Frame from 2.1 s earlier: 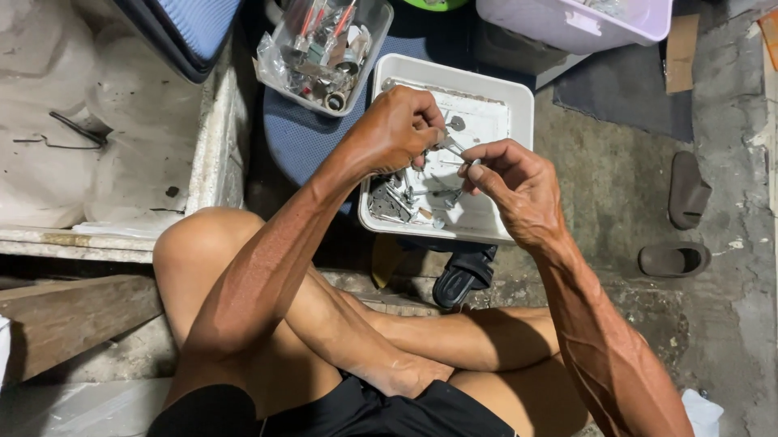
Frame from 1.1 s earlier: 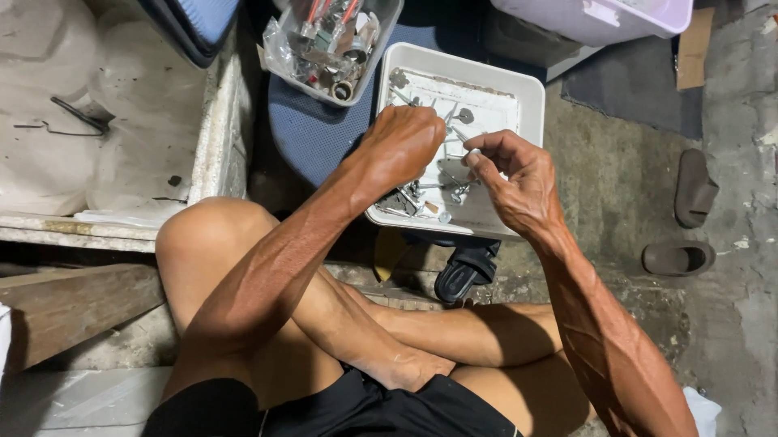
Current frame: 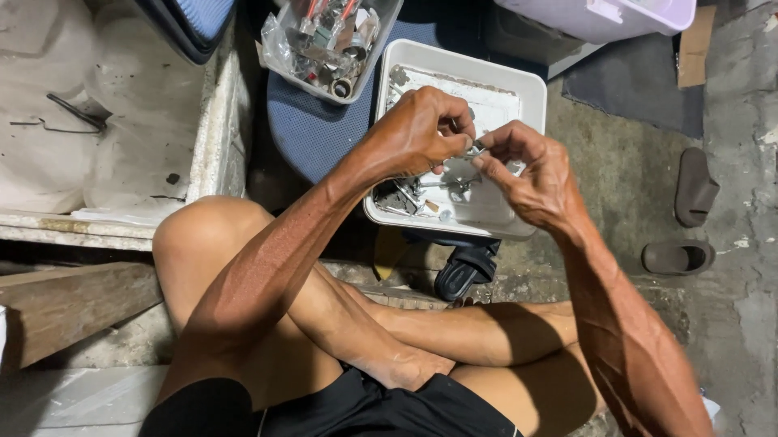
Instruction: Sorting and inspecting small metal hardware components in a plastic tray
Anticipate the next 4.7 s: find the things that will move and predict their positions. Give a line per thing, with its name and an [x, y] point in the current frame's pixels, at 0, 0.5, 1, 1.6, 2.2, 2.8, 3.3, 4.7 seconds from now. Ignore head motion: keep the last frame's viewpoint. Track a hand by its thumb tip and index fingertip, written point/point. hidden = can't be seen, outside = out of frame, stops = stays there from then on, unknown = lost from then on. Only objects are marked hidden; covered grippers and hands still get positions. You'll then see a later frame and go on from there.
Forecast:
left hand: [460, 142]/[468, 144] [462, 131]/[466, 137] [472, 141]/[475, 143] [398, 115]/[414, 138] [458, 114]/[458, 124] [467, 124]/[467, 132] [415, 116]/[420, 118] [433, 135]/[433, 139]
right hand: [479, 161]/[483, 146] [518, 168]/[513, 153] [494, 137]/[493, 141] [489, 158]/[493, 161] [487, 161]/[484, 166] [475, 137]/[480, 137] [497, 128]/[516, 104] [491, 150]/[502, 134]

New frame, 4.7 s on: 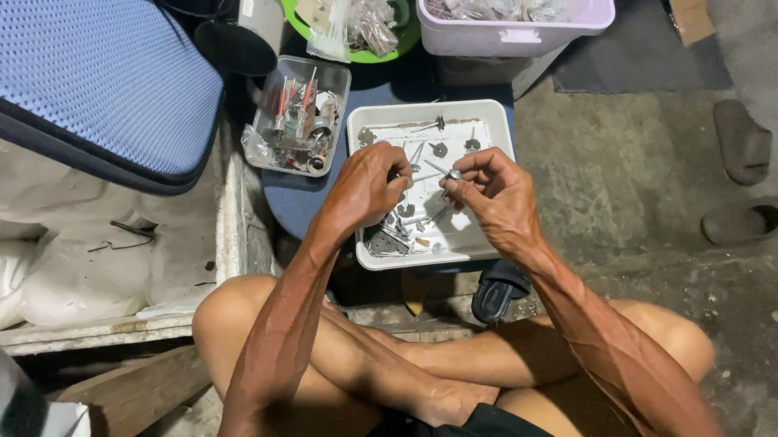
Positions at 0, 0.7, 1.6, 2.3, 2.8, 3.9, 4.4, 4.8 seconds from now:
silver roofing nail: hidden hidden hidden hidden hidden [436, 186] [458, 159] hidden
left hand: [402, 180]/[402, 183] [419, 179]/[424, 169] [433, 186]/[432, 172] [436, 173]/[435, 166] [414, 202]/[414, 201] [416, 177]/[422, 171] [407, 162]/[413, 160] [383, 175]/[391, 183]
right hand: [447, 184]/[454, 167] [459, 166]/[467, 151] [471, 165]/[479, 153] [438, 180]/[437, 162] [441, 204]/[438, 197] [445, 199]/[436, 190] [458, 168]/[465, 135] [430, 193]/[425, 184]

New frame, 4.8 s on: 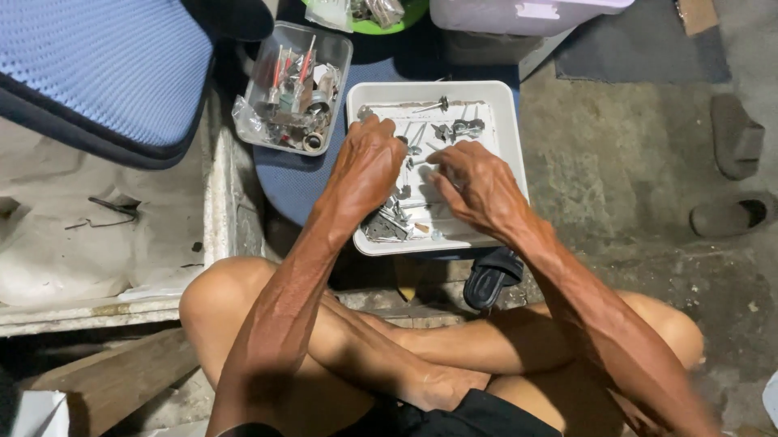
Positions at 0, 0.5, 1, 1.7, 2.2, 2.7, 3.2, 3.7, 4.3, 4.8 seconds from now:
silver roofing nail: hidden [442, 159] [443, 162] [445, 151] [456, 139] hidden hidden hidden hidden hidden
small gray washer: hidden hidden hidden hidden hidden hidden [413, 151] [432, 156] hidden hidden
left hand: [385, 156]/[393, 164] [389, 154]/[396, 166] [413, 150]/[421, 147] [412, 151]/[425, 146] [423, 154]/[435, 152] [374, 145]/[383, 148] [403, 151]/[409, 154] [422, 159]/[433, 155] [395, 174]/[400, 183] [392, 186]/[398, 191]
right hand: [434, 176]/[430, 166] [444, 166]/[440, 159] [452, 174]/[447, 161] [462, 158]/[458, 148] [458, 149]/[460, 124] [458, 199]/[455, 192] [447, 184]/[439, 174] [440, 183]/[438, 164] [449, 182]/[444, 177] [454, 201]/[444, 191]

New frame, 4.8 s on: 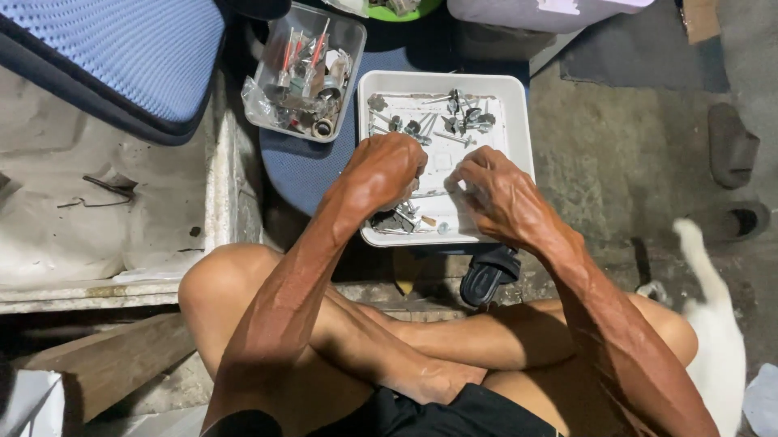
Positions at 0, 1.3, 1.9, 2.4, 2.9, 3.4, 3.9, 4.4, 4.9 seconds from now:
silver roofing nail: hidden hidden [425, 194] [417, 189] [436, 174] [448, 178] [441, 184] [461, 161] [459, 159]
left hand: [401, 179]/[406, 185] [439, 150]/[443, 150] [414, 147]/[414, 154] [392, 154]/[394, 164] [394, 146]/[397, 141] [380, 95]/[404, 91] [389, 133]/[390, 138] [431, 133]/[435, 132] [441, 141]/[449, 137]
right hand: [463, 197]/[454, 186] [461, 177]/[458, 174] [452, 196]/[443, 185] [426, 207]/[428, 201] [459, 187]/[447, 174] [463, 187]/[455, 181] [456, 194]/[451, 182] [472, 175]/[469, 163] [468, 176]/[463, 165]

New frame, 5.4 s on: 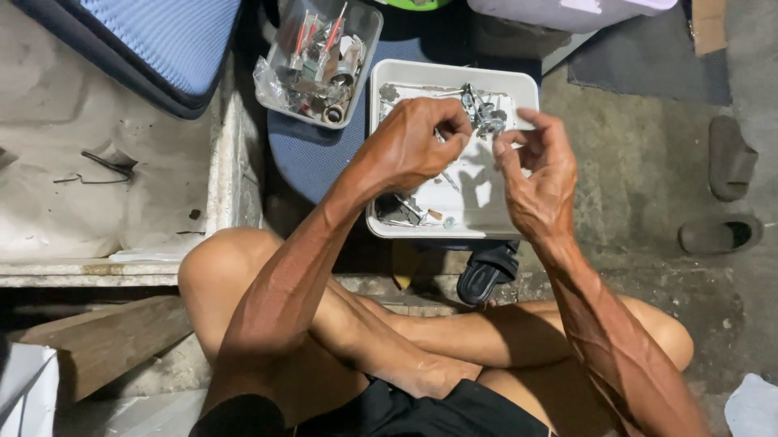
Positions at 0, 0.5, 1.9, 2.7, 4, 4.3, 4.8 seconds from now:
silver roofing nail: hidden hidden [446, 169] [473, 142] hidden hidden hidden
silver roofing nail: hidden hidden hidden hidden hidden [416, 172] [454, 139]
left hand: [459, 139]/[465, 141] [438, 112]/[441, 121] [444, 121]/[446, 127] [461, 138]/[463, 144] [425, 86]/[427, 99] [429, 106]/[428, 117] [438, 139]/[434, 141]
right hand: [500, 143]/[518, 113] [402, 204]/[401, 197] [457, 174]/[457, 163] [471, 147]/[480, 122] [410, 173]/[404, 156] [423, 170]/[429, 173] [462, 143]/[468, 132]

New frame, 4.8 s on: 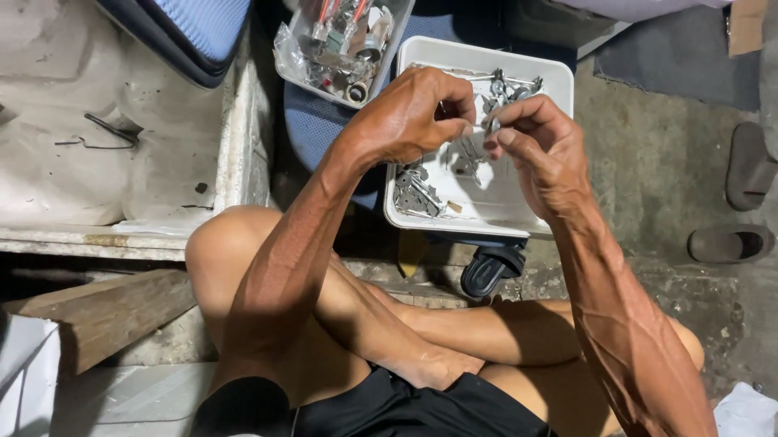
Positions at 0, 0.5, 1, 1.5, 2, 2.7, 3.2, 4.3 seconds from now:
silver roofing nail: [487, 127] [480, 109] hidden hidden hidden hidden hidden hidden
silver roofing nail: hidden hidden hidden [505, 120] [520, 149] [554, 187] hidden hidden
left hand: [469, 126]/[465, 129] [470, 98]/[469, 90] [460, 73]/[465, 84] [488, 119]/[498, 124] [503, 147]/[507, 156] [468, 159]/[467, 146] [520, 120]/[508, 101] [541, 115]/[544, 116]
right hand: [496, 133]/[503, 122] [487, 133]/[491, 120] [467, 147]/[455, 126] [515, 122]/[523, 109] [519, 155]/[526, 141] [571, 183]/[571, 185] [533, 118]/[534, 100] [579, 117]/[580, 106]

